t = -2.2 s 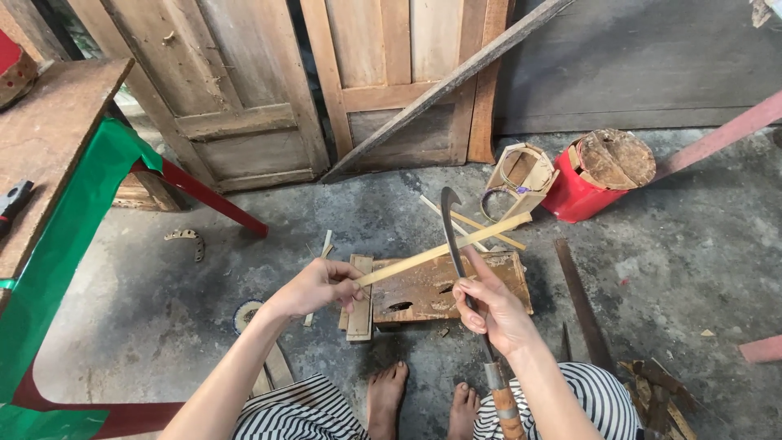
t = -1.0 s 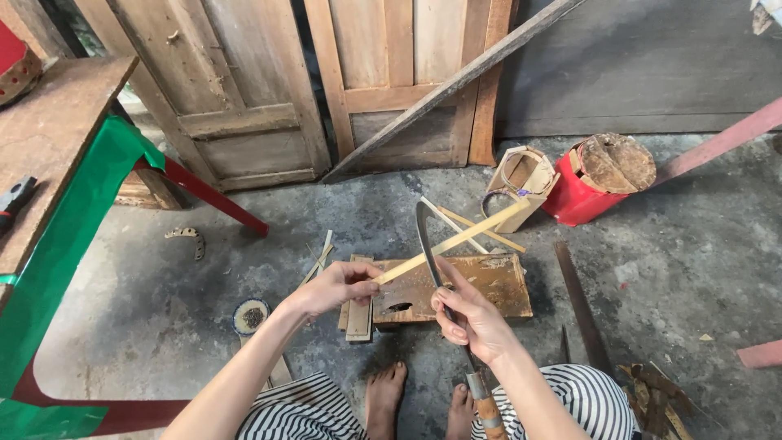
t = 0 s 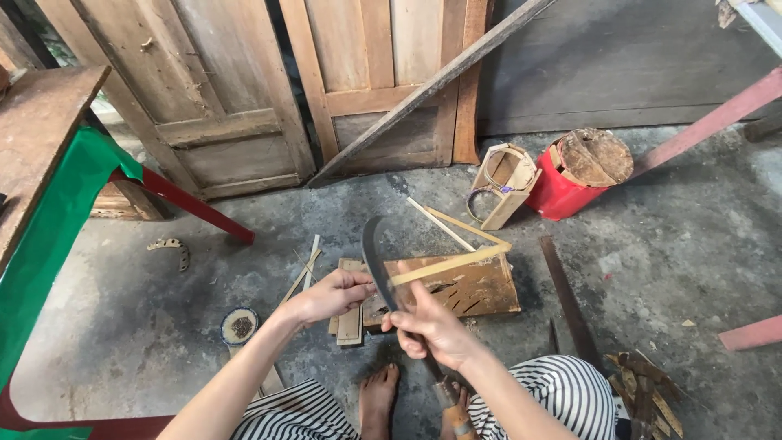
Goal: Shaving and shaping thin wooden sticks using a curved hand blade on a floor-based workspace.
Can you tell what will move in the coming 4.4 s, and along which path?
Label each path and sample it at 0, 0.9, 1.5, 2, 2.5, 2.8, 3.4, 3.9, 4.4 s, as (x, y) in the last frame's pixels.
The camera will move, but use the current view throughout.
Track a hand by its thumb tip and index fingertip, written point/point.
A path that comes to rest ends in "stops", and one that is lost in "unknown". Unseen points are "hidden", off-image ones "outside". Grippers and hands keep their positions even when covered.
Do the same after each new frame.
curved sickle blade with wooden handle: (409, 330) (442, 313) (459, 303) (452, 311) (460, 314) (465, 308) (412, 326) (431, 316) (433, 315)
thin flat bamboo strip: (434, 269) (371, 278) (348, 274) (327, 224) (408, 251) (415, 258) (433, 260) (418, 275) (389, 281)
left hand: (372, 289)/(386, 300) (352, 282)/(357, 302) (331, 282)/(344, 292) (347, 244)/(351, 233) (331, 233)/(346, 221) (334, 251)/(329, 227) (373, 292)/(392, 286) (347, 308)/(360, 311) (361, 297)/(381, 292)
right hand: (393, 313)/(402, 261) (424, 288)/(441, 243) (444, 279)/(455, 239) (442, 282)/(411, 267) (453, 284)/(430, 250) (460, 282)/(435, 251) (397, 319)/(396, 268) (419, 311)/(422, 251) (420, 302)/(429, 242)

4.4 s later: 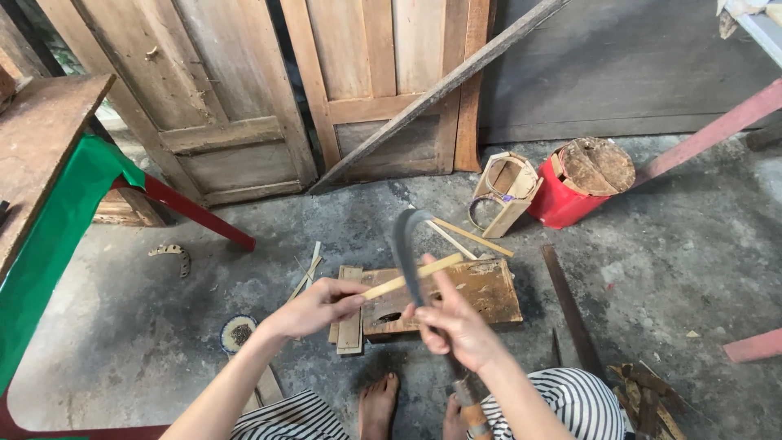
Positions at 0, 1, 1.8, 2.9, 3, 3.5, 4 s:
curved sickle blade with wooden handle: (433, 321) (447, 318) (429, 324) (447, 315) (448, 316) (445, 317) (451, 318)
thin flat bamboo strip: (389, 287) (370, 276) (386, 271) (382, 275) (383, 274) (374, 278) (362, 258)
left hand: (361, 303)/(381, 298) (343, 291)/(359, 289) (364, 284)/(376, 272) (343, 278)/(348, 270) (346, 275)/(349, 266) (398, 279)/(412, 297) (366, 280)/(378, 291)
right hand: (420, 308)/(429, 248) (432, 291)/(434, 257) (410, 302)/(420, 265) (437, 296)/(435, 260) (438, 293)/(435, 259) (434, 293)/(424, 263) (446, 298)/(429, 260)

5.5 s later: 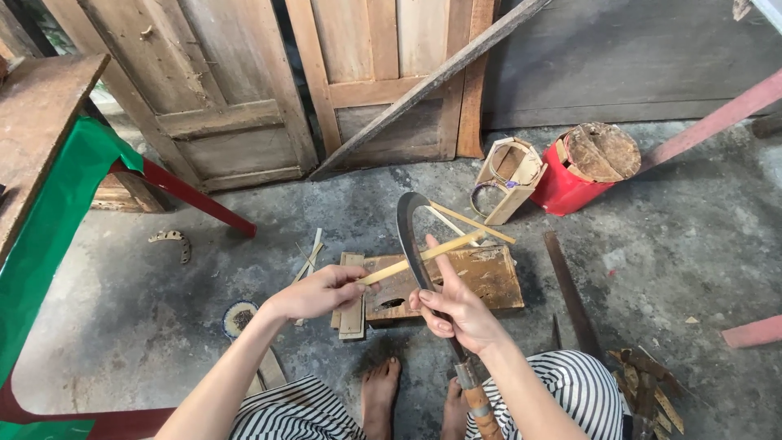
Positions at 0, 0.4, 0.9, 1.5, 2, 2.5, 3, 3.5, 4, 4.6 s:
curved sickle blade with wooden handle: (439, 308) (415, 322) (411, 320) (446, 307) (427, 319) (447, 308) (457, 307) (741, 295) (726, 298) (764, 438)
thin flat bamboo strip: (408, 263) (391, 274) (376, 279) (367, 276) (367, 280) (367, 276) (370, 276) (364, 274) (369, 247) (374, 216)
left hand: (362, 287)/(371, 300) (379, 290)/(392, 294) (381, 281)/(395, 289) (365, 280)/(379, 289) (364, 284)/(377, 296) (363, 280)/(377, 292) (372, 280)/(384, 286) (368, 272)/(389, 260) (409, 246)/(428, 253) (402, 225)/(410, 237)
right hand: (420, 294)/(428, 237) (399, 314)/(407, 250) (395, 312)/(408, 262) (425, 292)/(437, 248) (405, 301)/(432, 249) (428, 288)/(434, 253) (438, 288)/(435, 256) outside/(688, 226) (749, 283)/(686, 234) outside/(713, 334)

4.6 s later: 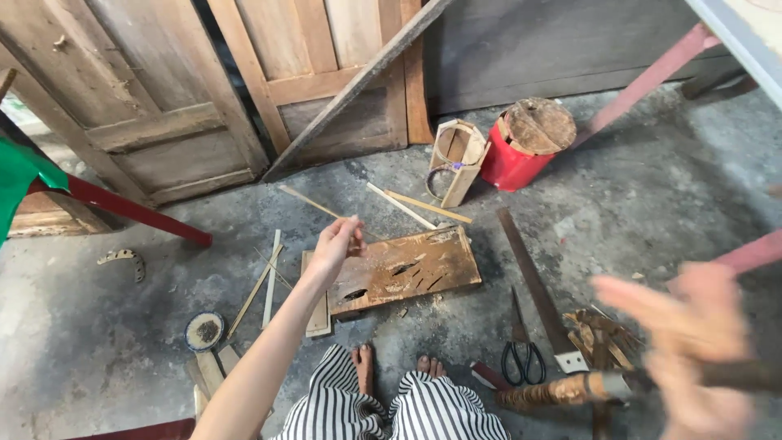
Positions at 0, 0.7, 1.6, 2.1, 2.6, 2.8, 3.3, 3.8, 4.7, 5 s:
curved sickle blade with wooden handle: (684, 379) (436, 239) (428, 289) stops
thin flat bamboo strip: (324, 210) (350, 228) (377, 230) (389, 227) (386, 228) (387, 229) stops
left hand: (353, 217)/(363, 227) (357, 226)/(366, 229) (379, 229)/(381, 234) (389, 220)/(381, 241) (385, 219)/(390, 247) (388, 221)/(387, 246) stops
right hand: (698, 300)/(636, 288) (443, 281)/(451, 289) (440, 318)/(448, 314) (438, 316)/(444, 322) (441, 313)/(450, 314) (437, 315)/(444, 310) (436, 311)/(441, 313) (437, 311)/(444, 314) (435, 311)/(440, 312) (436, 313)/(442, 318)

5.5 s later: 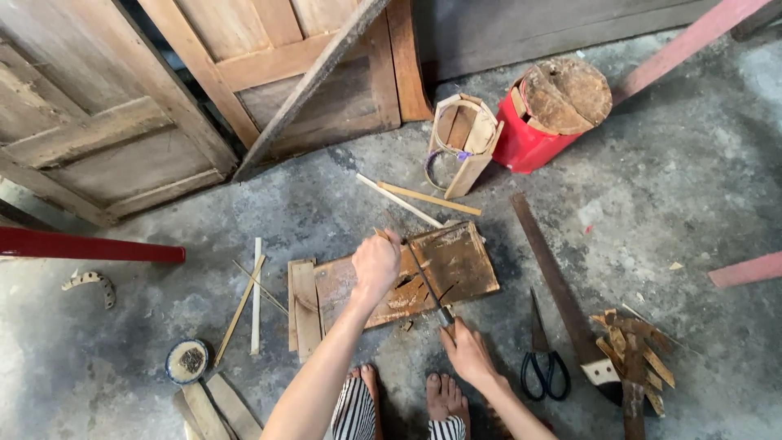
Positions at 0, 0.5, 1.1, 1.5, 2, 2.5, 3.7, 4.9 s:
thin flat bamboo strip: (387, 244) (388, 241) (390, 241) (388, 242) (387, 239) (385, 240) (390, 234) (369, 238)

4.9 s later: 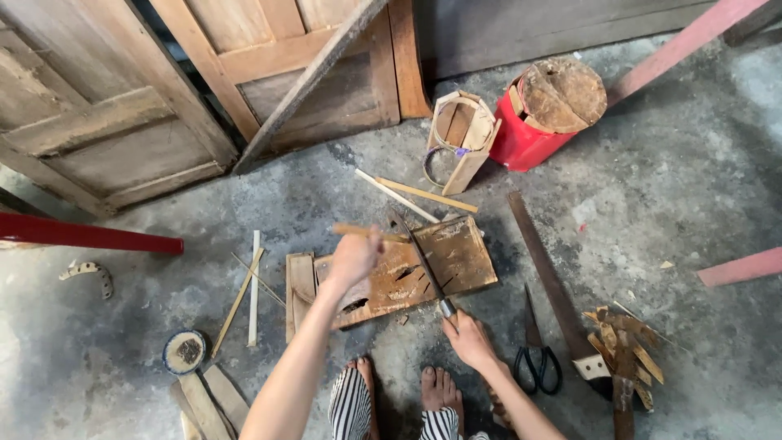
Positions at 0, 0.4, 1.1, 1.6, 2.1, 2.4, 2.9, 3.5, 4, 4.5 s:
curved sickle blade with wooden handle: (439, 291) (442, 291) (479, 324) (479, 324) (479, 324) (473, 302) (447, 312) (441, 309) (445, 301) (437, 304)
thin flat bamboo strip: (371, 233) (334, 284) (327, 323) (298, 356) (299, 295) (347, 258) (371, 256) (367, 258) stops
left hand: (376, 225)/(380, 258) (321, 277)/(344, 303) (320, 349)/(351, 353) (288, 348)/(326, 353) (272, 291)/(306, 285) (350, 251)/(359, 249) (371, 251)/(378, 250) (369, 253)/(377, 253) (361, 256)/(370, 265) (361, 256)/(369, 258)
right hand: (447, 323)/(451, 330) (443, 320)/(451, 323) (466, 295)/(456, 279) (441, 345)/(426, 327) (422, 300)/(423, 264) (471, 340)/(486, 304) (449, 337)/(449, 334) (443, 331)/(452, 339) (449, 323)/(458, 331) (440, 324)/(443, 335)

